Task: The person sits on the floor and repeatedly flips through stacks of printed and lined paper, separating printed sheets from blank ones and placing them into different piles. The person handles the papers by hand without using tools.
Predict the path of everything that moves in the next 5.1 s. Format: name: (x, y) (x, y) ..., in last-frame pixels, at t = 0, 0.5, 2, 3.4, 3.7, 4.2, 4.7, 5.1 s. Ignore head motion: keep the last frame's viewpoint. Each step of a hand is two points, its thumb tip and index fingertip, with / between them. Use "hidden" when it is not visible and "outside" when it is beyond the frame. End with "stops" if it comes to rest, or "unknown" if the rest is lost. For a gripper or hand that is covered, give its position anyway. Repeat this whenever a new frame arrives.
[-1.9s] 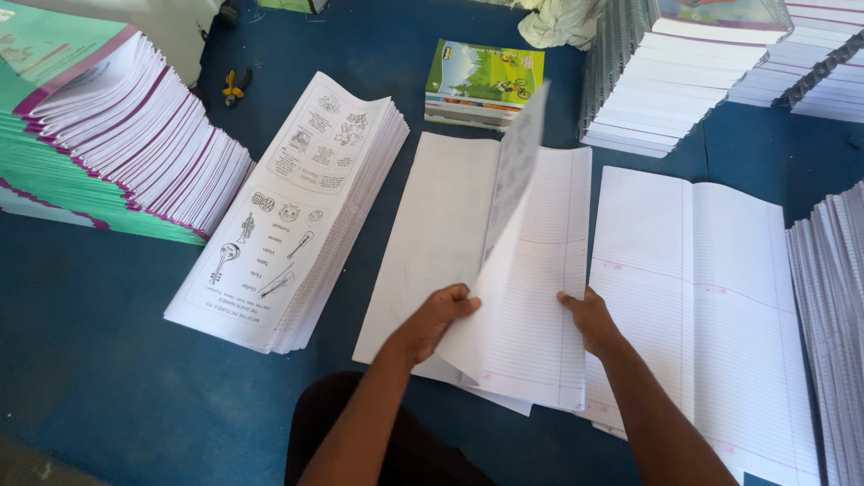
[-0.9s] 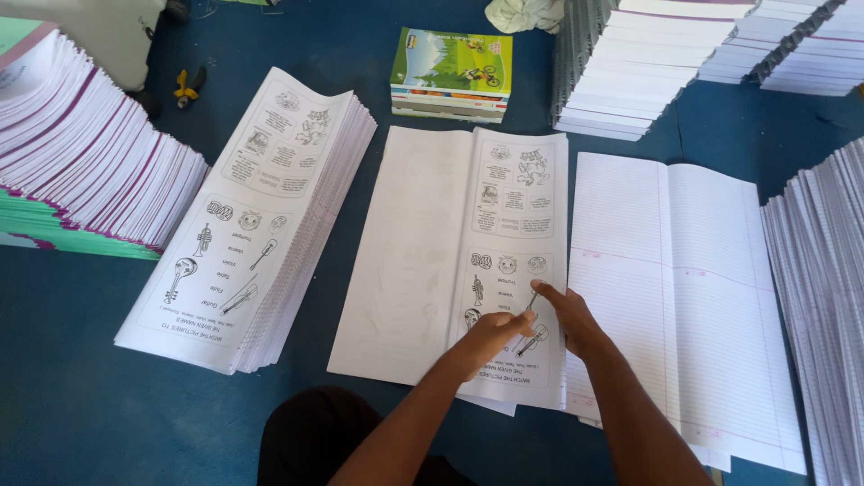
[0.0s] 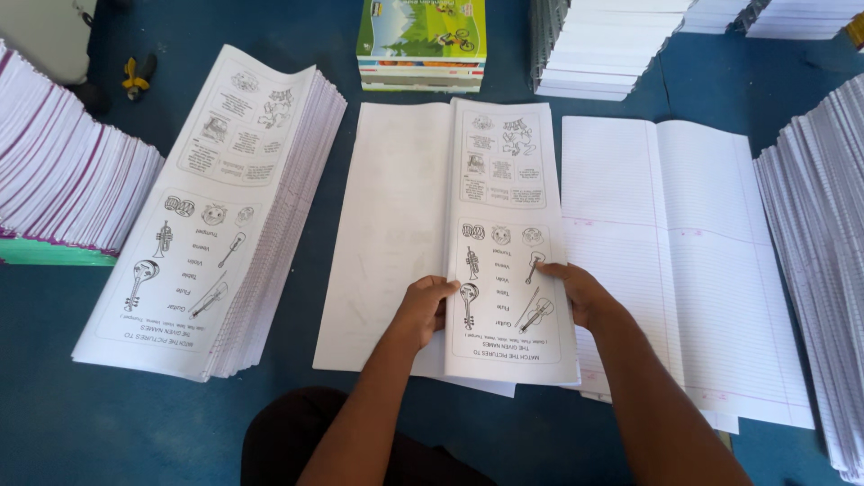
left hand: (455, 284)/(455, 287) (451, 282)/(455, 286) (457, 292)/(465, 295) (470, 295)/(484, 294) (468, 291)/(484, 289) (477, 312)/(472, 307) (465, 290)/(464, 280) (464, 283)/(464, 280)
right hand: (539, 266)/(535, 273) (555, 245)/(538, 258) (571, 270)/(555, 294) (570, 262)/(555, 278) (587, 260)/(549, 292) (544, 297)/(546, 292) (544, 298)/(549, 296) (546, 288)/(548, 285)

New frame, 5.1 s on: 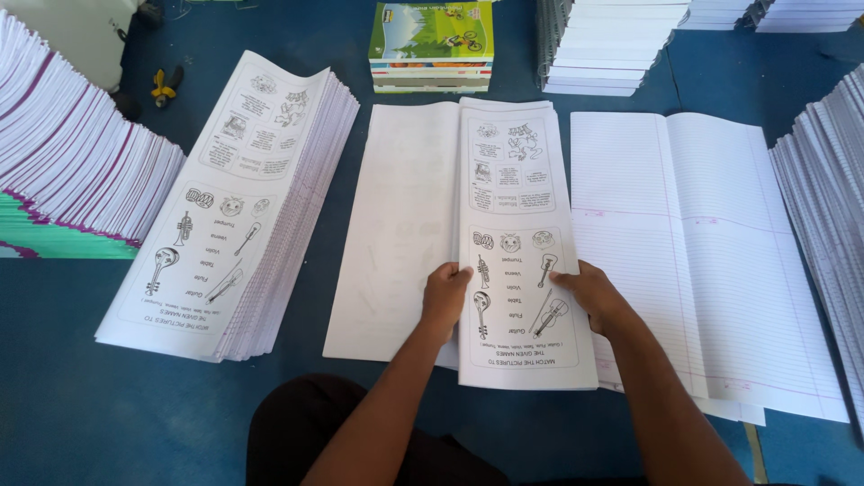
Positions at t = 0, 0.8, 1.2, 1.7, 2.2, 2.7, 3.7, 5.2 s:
folded paper booklet with printed instrument pictures: (520, 229) (537, 142) (552, 123) (569, 129) (572, 127) (580, 125) (553, 132) (248, 154)
left hand: (471, 272)/(472, 270) (477, 221)/(477, 215) (463, 213)/(465, 202) (460, 222)/(458, 205) (453, 212)/(467, 206) (467, 223)/(470, 204) (458, 233)/(462, 228) (181, 188)/(188, 188)
right hand: (552, 275)/(554, 274) (569, 232)/(568, 222) (576, 223)/(574, 211) (581, 220)/(600, 199) (597, 204)/(604, 179) (589, 215)/(586, 202) (576, 226)/(577, 208) (273, 238)/(290, 211)

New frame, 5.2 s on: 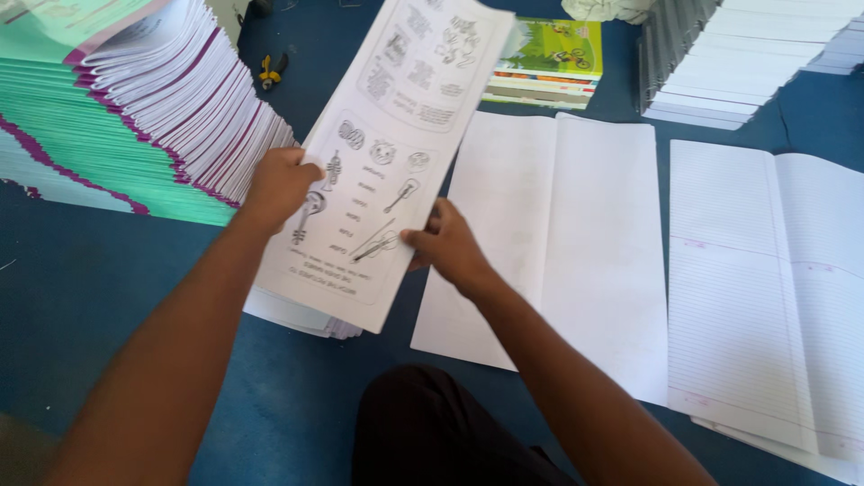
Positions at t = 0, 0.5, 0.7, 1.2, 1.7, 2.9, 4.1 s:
folded paper booklet with printed instrument pictures: (391, 149) (351, 173) (350, 181) (354, 183) (353, 184) (333, 169) (333, 169)
left hand: (320, 172)/(323, 173) (279, 202)/(285, 199) (283, 209)/(282, 209) (291, 208)/(276, 198) (291, 213)/(273, 203) (594, 347)/(589, 320) (591, 347)/(592, 331)
right hand: (406, 231)/(417, 207) (352, 251)/(371, 224) (350, 252)/(370, 227) (348, 250)/(368, 237) (351, 257)/(393, 218) (714, 381)/(718, 361) (739, 390)/(749, 394)

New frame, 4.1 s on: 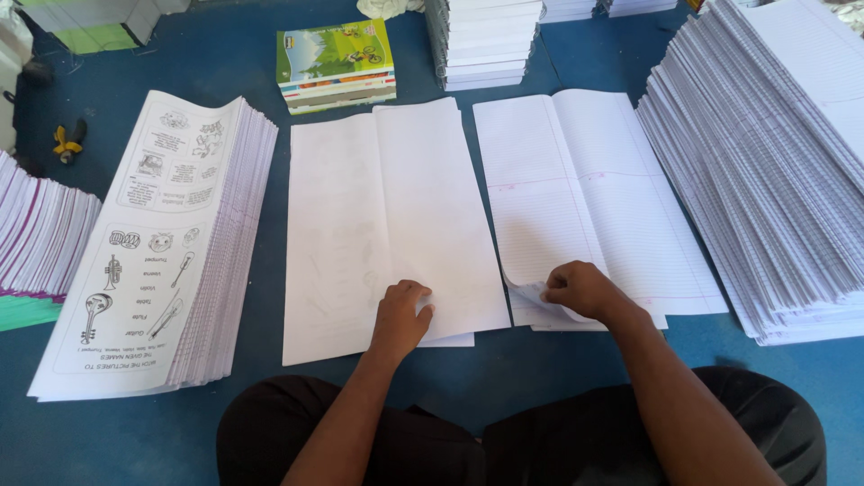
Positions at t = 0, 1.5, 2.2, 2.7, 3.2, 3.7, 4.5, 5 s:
large lined sheet with center crease: (583, 197) (580, 202) (580, 205) (578, 203) (577, 201) (564, 198) (543, 203) (546, 205)
folded bundle of lined paper: (817, 81) (817, 81) (817, 81) outside outside outside (639, 155) (642, 173)
left hand: (430, 308)/(428, 295) (514, 257)/(510, 265) (518, 259)/(514, 271) (516, 260)/(512, 274) (514, 261)/(511, 272) (488, 223)/(483, 234) (476, 246)/(471, 257) (473, 250)/(470, 262)
right hand: (546, 299)/(555, 299) (566, 283)/(574, 267) (778, 188)/(852, 143) (833, 186)/outside (852, 169)/(863, 172) outside (650, 179)/(652, 168) (650, 199)/(658, 189)

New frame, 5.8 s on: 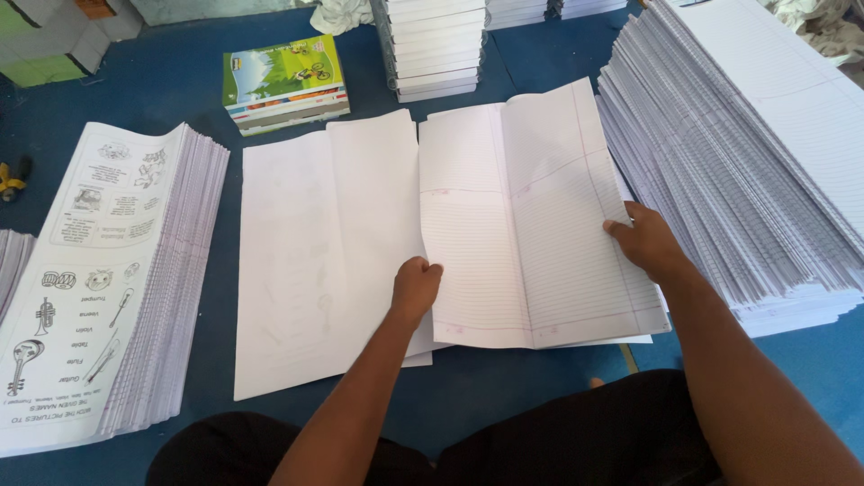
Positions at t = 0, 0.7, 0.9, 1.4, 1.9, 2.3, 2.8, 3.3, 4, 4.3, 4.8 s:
large lined sheet with center crease: (514, 216) (517, 214) (517, 214) (547, 204) (571, 212) (570, 210) (566, 209) (560, 215) stops
folded bundle of lined paper: (571, 209) (574, 211) (575, 214) (612, 232) hidden hidden hidden hidden hidden hidden hidden
left hand: (438, 268)/(434, 282) (481, 244)/(476, 261) (491, 242)/(487, 255) (584, 238)/(580, 256) (511, 264)/(509, 257) (518, 262)/(523, 252) (517, 257)/(516, 259) (520, 263)/(521, 266) (534, 268)/(532, 273) (535, 269)/(533, 272) (504, 281)/(497, 284)
right hand: (607, 222)/(617, 211) (611, 228)/(616, 209) (615, 235)/(637, 213) (618, 241)/(624, 227) (621, 248)/(621, 231) (622, 239)/(618, 226) (616, 239)/(611, 226) (607, 248)/(604, 233) (609, 228)/(616, 249) (598, 242)/(615, 260) (602, 245)/(609, 239)

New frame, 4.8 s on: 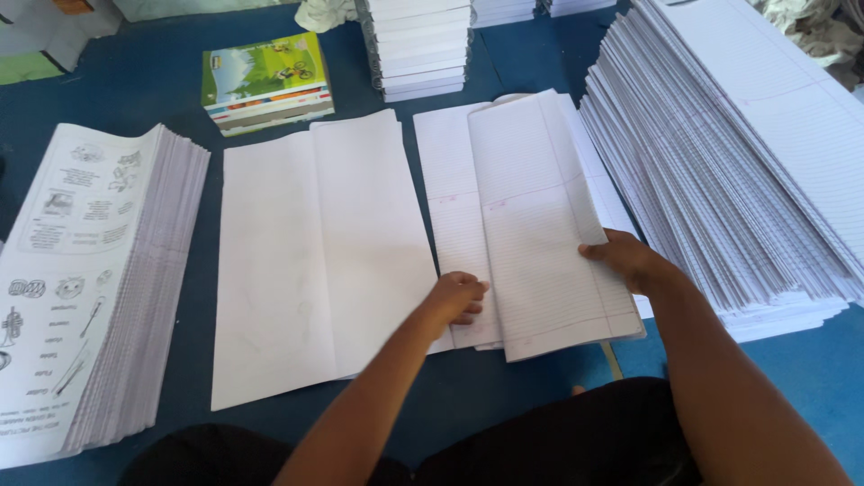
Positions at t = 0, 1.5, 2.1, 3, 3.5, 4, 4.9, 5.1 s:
large lined sheet with center crease: (544, 219) (365, 235) (375, 249) (379, 248) (380, 247) (382, 246) (380, 240) (376, 233)
large creased sheet with blank back and printed underside: (323, 246) (314, 257) (310, 262) stops
left hand: (487, 285)/(480, 288) (221, 354)/(195, 344) (217, 344)/(200, 344) (204, 330)/(199, 342) (210, 337)/(203, 341) (226, 338)/(202, 333) (232, 328)/(220, 339) (234, 319)/(221, 335)
right hand: (583, 248)/(592, 242) (407, 276)/(411, 264) (415, 284)/(420, 273) (419, 284)/(423, 273) (420, 284)/(426, 272) (423, 284)/(429, 272) (423, 277)/(430, 264) (418, 269)/(424, 258)

